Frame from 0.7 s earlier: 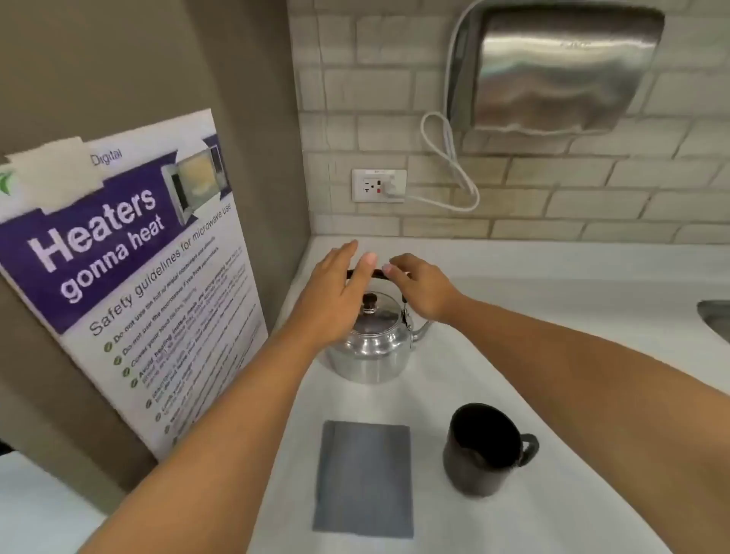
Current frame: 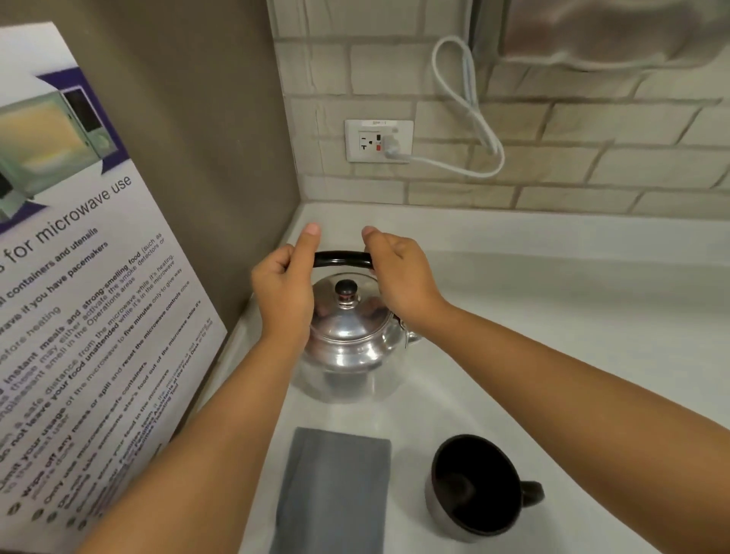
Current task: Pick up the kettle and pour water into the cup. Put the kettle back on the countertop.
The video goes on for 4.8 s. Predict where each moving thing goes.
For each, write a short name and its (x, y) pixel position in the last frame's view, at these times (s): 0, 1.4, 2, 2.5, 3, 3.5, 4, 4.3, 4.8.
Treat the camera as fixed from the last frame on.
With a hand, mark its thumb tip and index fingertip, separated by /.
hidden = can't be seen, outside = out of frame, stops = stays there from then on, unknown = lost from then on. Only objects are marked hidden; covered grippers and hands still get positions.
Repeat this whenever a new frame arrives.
silver kettle with black handle: (349, 335) outside outside outside outside outside outside outside (334, 420)
left hand: (314, 225)/(298, 276) (325, 341)/(281, 418) (400, 327)/(350, 381) (423, 311)/(362, 355) (432, 303)/(366, 345) (420, 311)/(355, 354) (354, 324)/(299, 389) (328, 292)/(277, 354) (310, 234)/(283, 290)
right hand: (367, 225)/(383, 264) (526, 464)/(547, 514) (529, 460)/(544, 513) (527, 458)/(541, 510) (528, 462)/(541, 511) (528, 461)/(544, 513) (527, 457)/(542, 511) (528, 456)/(535, 506) (548, 317)/(533, 354)

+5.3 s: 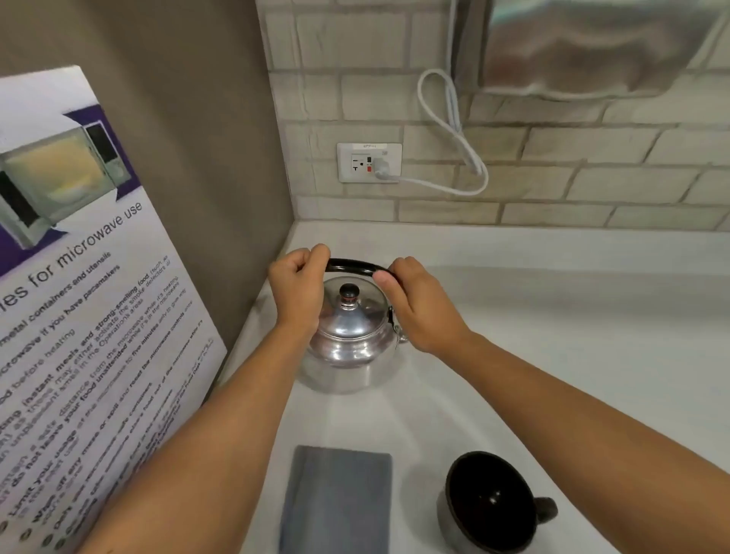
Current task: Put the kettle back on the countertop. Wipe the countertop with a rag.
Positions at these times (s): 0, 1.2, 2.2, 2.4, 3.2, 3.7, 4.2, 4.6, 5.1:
gray folded rag: (338, 505) (338, 505) (338, 505) (339, 499) (346, 440) outside (625, 541) (543, 418) (575, 474)
left hand: (324, 253)/(308, 280) (334, 261)/(316, 288) (345, 330)/(337, 354) (365, 514)/(358, 460) (383, 469)/(368, 422) outside outside (418, 521)/(398, 463) (417, 521)/(397, 464)
right hand: (379, 272)/(388, 291) (370, 269)/(383, 291) (431, 288)/(433, 304) (551, 416)/(534, 402) (537, 536)/(527, 478) outside/(620, 522) outside/(594, 508) (528, 441)/(515, 399) (561, 512)/(552, 442)

